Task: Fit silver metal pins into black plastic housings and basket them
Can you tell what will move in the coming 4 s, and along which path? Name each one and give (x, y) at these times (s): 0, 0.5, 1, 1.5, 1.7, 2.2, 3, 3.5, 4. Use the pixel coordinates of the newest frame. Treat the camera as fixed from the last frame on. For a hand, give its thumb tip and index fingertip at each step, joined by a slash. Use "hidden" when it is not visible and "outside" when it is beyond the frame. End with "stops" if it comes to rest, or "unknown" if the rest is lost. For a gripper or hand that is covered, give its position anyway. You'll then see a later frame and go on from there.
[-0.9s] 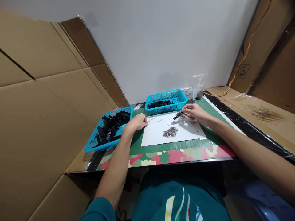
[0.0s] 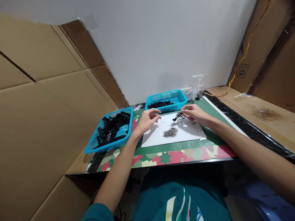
black plastic housing: (178, 116) (176, 117) (176, 116) (174, 115) (174, 116) (176, 121) (172, 118) (169, 117) (168, 116)
left hand: (161, 116)/(161, 115) (167, 116)/(167, 116) (167, 118)/(167, 114) (169, 116)/(167, 116) (166, 114)/(165, 114) (173, 120)/(172, 119) (171, 116)/(171, 116) (173, 118)/(173, 113) (170, 118)/(170, 109)
right hand: (178, 111)/(183, 112) (177, 111)/(182, 112) (177, 110)/(182, 111) (177, 110)/(180, 111) (177, 111)/(179, 111) (173, 113)/(175, 116) (174, 117)/(172, 118) (173, 120)/(173, 121) (176, 111)/(178, 114)

